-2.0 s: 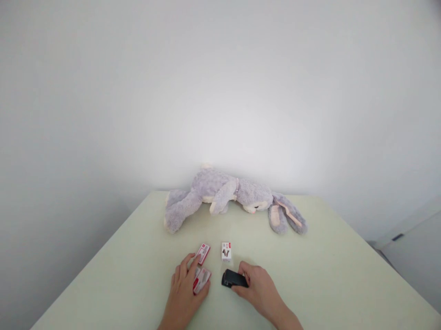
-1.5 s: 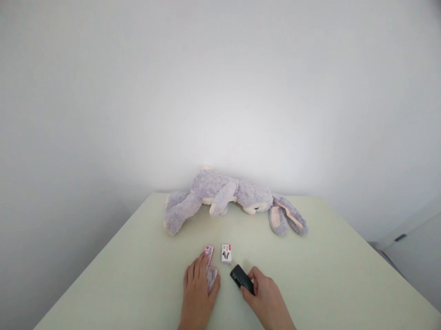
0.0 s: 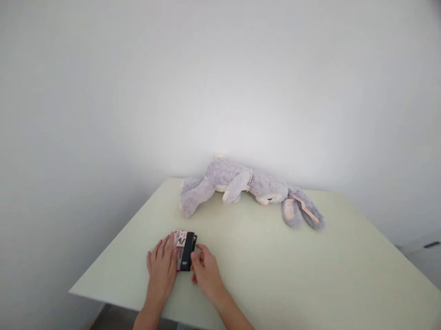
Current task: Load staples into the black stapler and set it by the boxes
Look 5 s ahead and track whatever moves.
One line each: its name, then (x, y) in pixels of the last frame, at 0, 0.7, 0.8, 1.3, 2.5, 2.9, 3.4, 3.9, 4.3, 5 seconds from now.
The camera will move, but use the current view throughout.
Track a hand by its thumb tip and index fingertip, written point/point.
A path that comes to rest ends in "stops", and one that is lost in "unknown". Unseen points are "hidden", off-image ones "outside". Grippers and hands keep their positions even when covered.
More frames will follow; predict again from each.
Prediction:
black stapler: (188, 251) (190, 250) (190, 250) (190, 250) (190, 250) (190, 250) (190, 250) (229, 251) (229, 249) (245, 241)
left hand: (172, 251)/(174, 235) (244, 272)/(241, 251) (244, 273)/(241, 251) unknown
right hand: (195, 252)/(195, 248) (264, 278)/(263, 256) stops

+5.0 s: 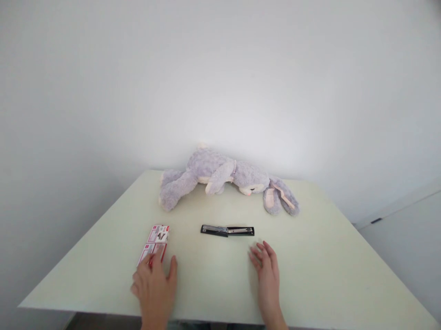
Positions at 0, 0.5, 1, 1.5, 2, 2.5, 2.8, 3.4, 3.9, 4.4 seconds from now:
black stapler: (227, 231) (227, 231) (227, 231) (227, 231) (227, 231) (227, 231) (227, 231) (227, 236) (236, 247) (243, 253)
red and white staple box: (159, 253) (229, 265) (230, 262) (227, 262) (229, 261) (237, 261) (243, 258) (244, 266) (247, 264) hidden
left hand: (174, 259)/(168, 248) (223, 273)/(230, 262) (222, 272)/(225, 258) (220, 271)/(222, 255) (220, 272)/(222, 256) (223, 260)/(226, 254) (208, 235)/(206, 219) (209, 247)/(210, 227) (215, 257)/(216, 234) (221, 266)/(222, 239)
right hand: (266, 251)/(263, 242) (235, 259)/(238, 272) (241, 258)/(243, 268) (238, 261)/(236, 262) (243, 256)/(239, 257) (246, 258)/(243, 253) (248, 262)/(246, 250) (244, 270)/(241, 252) (246, 273)/(243, 255) (232, 259)/(225, 257)

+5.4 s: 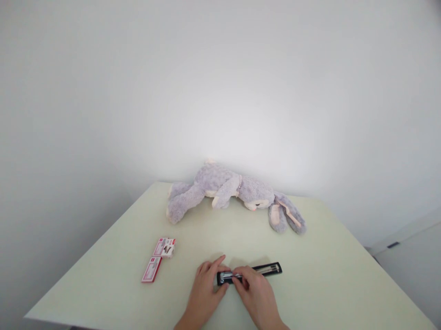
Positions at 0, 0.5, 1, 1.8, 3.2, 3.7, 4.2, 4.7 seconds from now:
black stapler: (249, 273) (249, 274) (249, 274) (249, 275) (249, 276) (236, 266) (241, 256) (254, 267)
red and white staple box: hidden hidden hidden hidden (254, 292) (256, 292) (256, 292) (224, 280)
silver strip of staples: (232, 275) (229, 274) (229, 275) (229, 280) (234, 275) (231, 266) hidden hidden
left hand: (227, 286)/(227, 258) (225, 276)/(225, 278) (225, 276)/(226, 276) (228, 284)/(229, 280) (227, 281)/(229, 276) (230, 273)/(231, 266) (235, 281)/(240, 277) (217, 297)/(231, 269)
right hand: (237, 278)/(234, 277) (235, 272)/(234, 280) (233, 274)/(233, 281) (234, 282)/(229, 284) (255, 289)/(255, 290) (247, 268)/(245, 261) (244, 262)/(244, 256) (253, 264)/(252, 261)

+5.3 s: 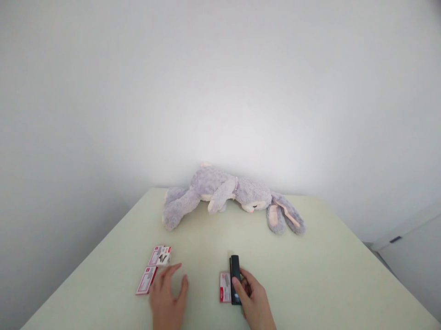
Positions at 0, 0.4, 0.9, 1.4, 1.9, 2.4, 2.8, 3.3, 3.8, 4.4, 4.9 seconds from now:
black stapler: (235, 279) (235, 279) (235, 278) (236, 280) (235, 279) (236, 280) (236, 280) (236, 280) (235, 282) (250, 279) (301, 265)
red and white staple box: (146, 280) (172, 290) (216, 286) (225, 288) (225, 288) hidden hidden hidden hidden hidden hidden
red and white staple box: (155, 255) (155, 255) (155, 255) (155, 255) (152, 280) (223, 287) (226, 286) (225, 287) (225, 287) (241, 287) (294, 270)
small white box with black picture: (164, 256) (164, 256) (164, 256) (164, 256) (164, 256) (164, 256) (164, 256) (192, 257) (223, 264) (237, 263) (284, 250)
left hand: (184, 278)/(180, 264) (176, 294)/(174, 272) (211, 303)/(220, 275) (206, 273)/(207, 251) (152, 289)/(155, 269) (221, 304)/(229, 274) (220, 288)/(219, 257) (193, 253)/(191, 250) (222, 260)/(222, 257) (238, 277)/(240, 268) (289, 265)/(290, 260)
right hand: (236, 278)/(235, 270) (236, 277)/(235, 270) (236, 278)/(234, 269) (236, 280)/(234, 271) (235, 279)/(234, 271) (235, 280)/(233, 271) (241, 282)/(241, 268) (232, 303)/(245, 274) (232, 302)/(243, 275) (253, 304)/(248, 274) (305, 287)/(300, 262)

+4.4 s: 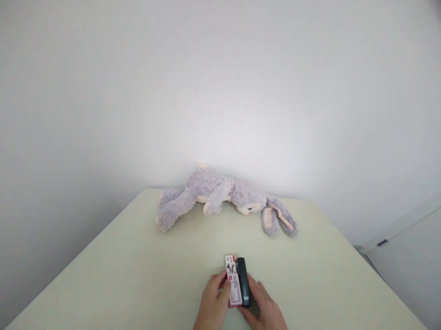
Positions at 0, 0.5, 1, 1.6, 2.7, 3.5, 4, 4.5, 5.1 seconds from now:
black stapler: (243, 281) (293, 267) stops
red and white staple box: (234, 290) (287, 272) stops
small white box with black picture: (231, 265) (277, 252) stops
left hand: (231, 279)/(234, 271) (282, 267)/(283, 262) (202, 288)/(205, 268) (205, 297)/(206, 269) stops
right hand: (245, 307)/(242, 276) (297, 289)/(292, 264) (237, 312)/(234, 292) (228, 294)/(228, 268) stops

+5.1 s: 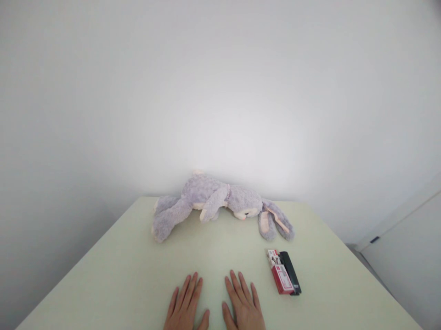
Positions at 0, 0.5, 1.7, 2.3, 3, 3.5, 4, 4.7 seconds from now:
black stapler: (291, 273) (291, 273) (291, 273) (291, 273) (291, 273) (291, 273) (291, 271) (221, 300)
red and white staple box: (283, 278) (283, 278) (283, 278) (283, 278) (283, 278) (283, 278) (283, 278) (210, 306)
small white box with black picture: (274, 258) (274, 258) (274, 258) (274, 258) (274, 258) (274, 258) (274, 258) (213, 278)
left hand: (202, 308)/(203, 281) (203, 308)/(204, 281) (202, 308)/(203, 281) (202, 308)/(203, 280) (202, 308)/(203, 280) (202, 307)/(204, 280) (268, 272)/(269, 268) (206, 287)/(208, 283)
right hand: (227, 303)/(227, 278) (228, 303)/(226, 278) (227, 304)/(226, 278) (227, 304)/(226, 277) (227, 304)/(226, 277) (230, 304)/(226, 282) (296, 261)/(293, 263) (221, 291)/(223, 281)

